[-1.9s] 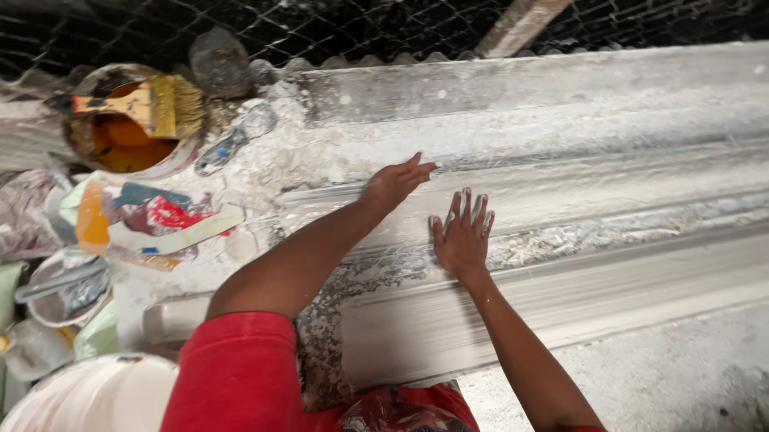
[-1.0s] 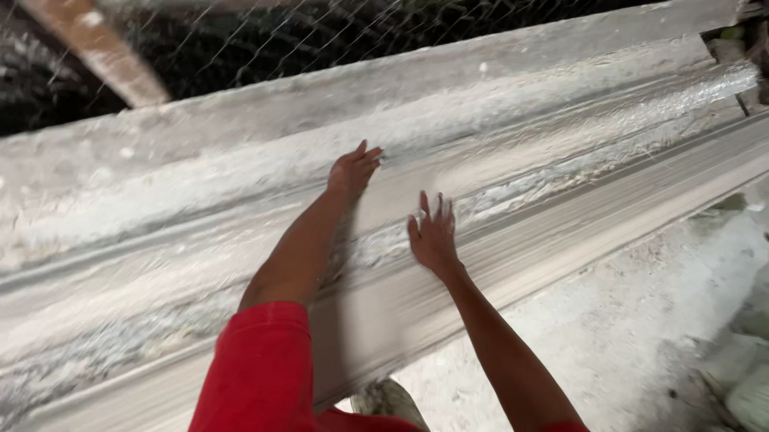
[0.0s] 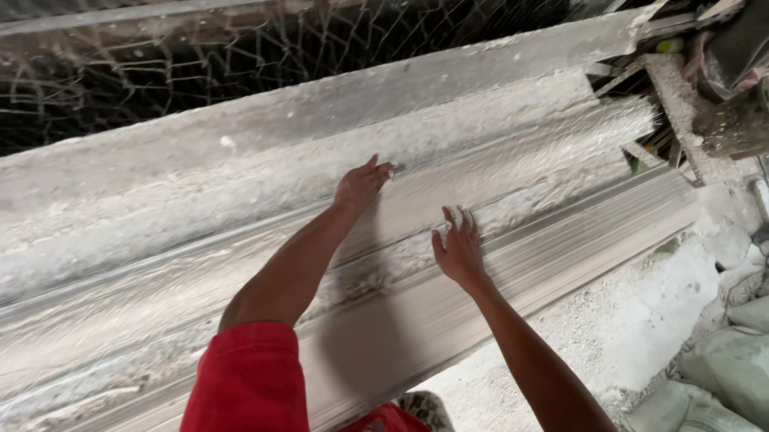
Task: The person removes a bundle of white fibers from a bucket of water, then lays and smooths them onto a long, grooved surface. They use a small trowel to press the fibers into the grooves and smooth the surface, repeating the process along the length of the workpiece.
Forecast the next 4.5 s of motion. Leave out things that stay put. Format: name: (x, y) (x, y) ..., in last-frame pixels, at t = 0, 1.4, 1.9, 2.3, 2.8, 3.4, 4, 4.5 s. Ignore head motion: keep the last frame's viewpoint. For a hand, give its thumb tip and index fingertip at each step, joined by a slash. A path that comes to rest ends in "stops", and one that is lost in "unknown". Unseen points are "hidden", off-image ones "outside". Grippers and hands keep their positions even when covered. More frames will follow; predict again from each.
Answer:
left hand: (366, 194)/(389, 177) (519, 137)/(539, 128) (520, 135)/(536, 131) (565, 117)/(582, 112) (631, 94)/(634, 94) (614, 153)/(605, 128) (612, 126)/(609, 121) (587, 133)/(586, 134)
right hand: (434, 232)/(446, 207) (600, 162)/(606, 141) (624, 137)/(628, 118) (620, 132)/(617, 115) (631, 92)/(621, 95) (596, 113)/(585, 124) (622, 125)/(607, 130) (601, 127)/(591, 124)

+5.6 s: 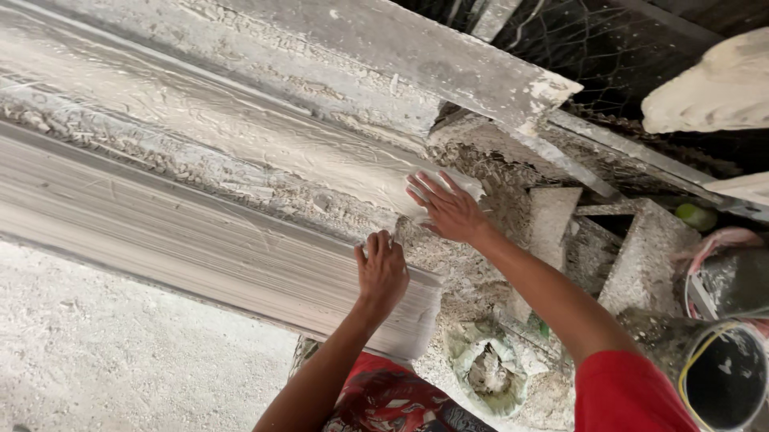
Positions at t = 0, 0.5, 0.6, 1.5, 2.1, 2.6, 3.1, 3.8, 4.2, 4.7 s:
left hand: (397, 260)/(394, 253) (397, 251)/(394, 236) (398, 252)/(397, 242) (330, 201)/(319, 188) (311, 199)/(303, 190) (279, 192)/(268, 171) (149, 112)/(158, 112) (172, 145)/(157, 129) (33, 89)/(26, 76) outside
right hand: (419, 227)/(407, 185) (334, 178)/(319, 128) (333, 170)/(322, 121) (321, 183)/(308, 144) (313, 170)/(301, 131) (271, 164)/(257, 119) (153, 111)/(141, 65) (159, 119)/(136, 72) (6, 75)/outside (25, 60)/(4, 15)

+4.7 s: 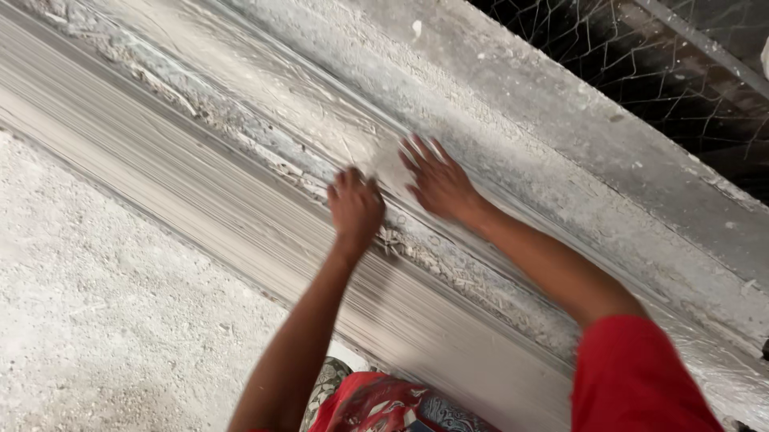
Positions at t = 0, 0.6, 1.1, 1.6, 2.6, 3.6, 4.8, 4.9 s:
left hand: (371, 177)/(371, 171) (307, 165)/(295, 145) (184, 86)/(173, 54) (76, 2)/outside outside outside outside outside
right hand: (401, 186)/(396, 146) (298, 137)/(288, 88) (168, 41)/outside outside outside outside outside outside

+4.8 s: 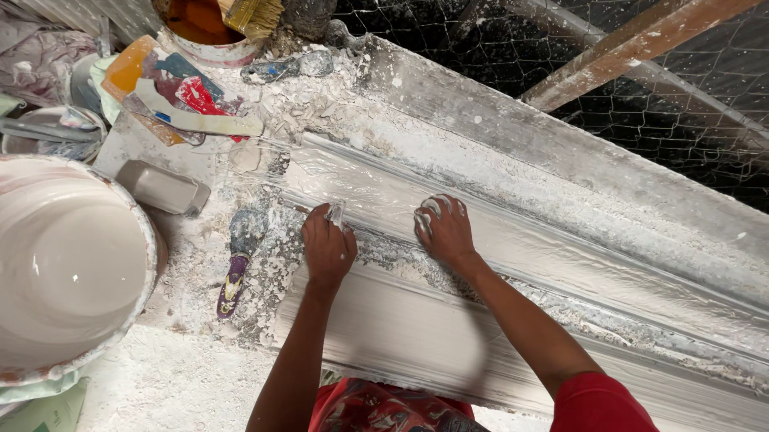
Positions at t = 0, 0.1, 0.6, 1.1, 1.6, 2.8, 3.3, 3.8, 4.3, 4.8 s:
left hand: (345, 226)/(338, 228) (344, 225)/(338, 227) (346, 224)/(338, 223) stops
right hand: (419, 225)/(418, 212) (418, 225)/(420, 212) (416, 222)/(416, 209) (423, 213)/(421, 201) (418, 219)/(422, 202) (419, 214)/(420, 202) (419, 220)/(421, 213) (422, 152)/(431, 133) (421, 240)/(416, 207) (412, 238)/(402, 206)

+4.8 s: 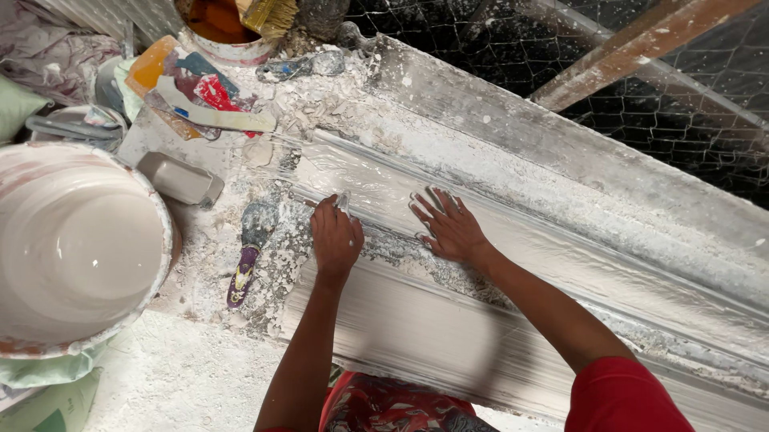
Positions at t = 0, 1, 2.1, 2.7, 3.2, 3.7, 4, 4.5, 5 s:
left hand: (353, 216)/(345, 213) (342, 216)/(333, 216) (346, 220)/(334, 206) (530, 300)/(528, 283) (572, 297)/(567, 275) (572, 308)/(566, 287) (578, 315)/(571, 304) (568, 317)/(561, 298) (566, 321)/(561, 303)
right hand: (419, 237)/(410, 205) (288, 107)/(286, 105) (576, 249)/(580, 249) outside outside outside outside outside outside

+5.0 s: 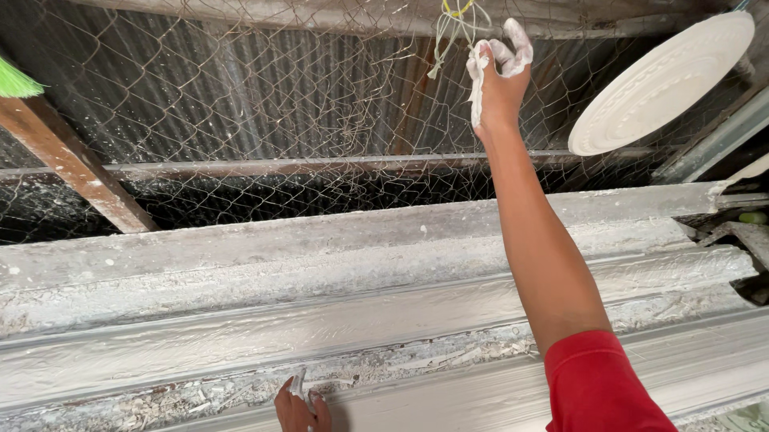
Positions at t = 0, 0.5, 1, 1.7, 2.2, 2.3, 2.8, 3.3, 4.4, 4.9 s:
white string loop: (476, 24) (477, 30) (380, 195) (268, 384) (125, 404) (73, 404) outside outside (13, 363) (23, 366)
left hand: (313, 393)/(297, 378) (315, 392)/(301, 382) (308, 397)/(297, 387) (270, 427)/(256, 421) (108, 422)/(112, 412) (53, 417)/(58, 409) outside outside outside outside
right hand: (481, 48)/(506, 27) (484, 53)/(501, 44) unknown

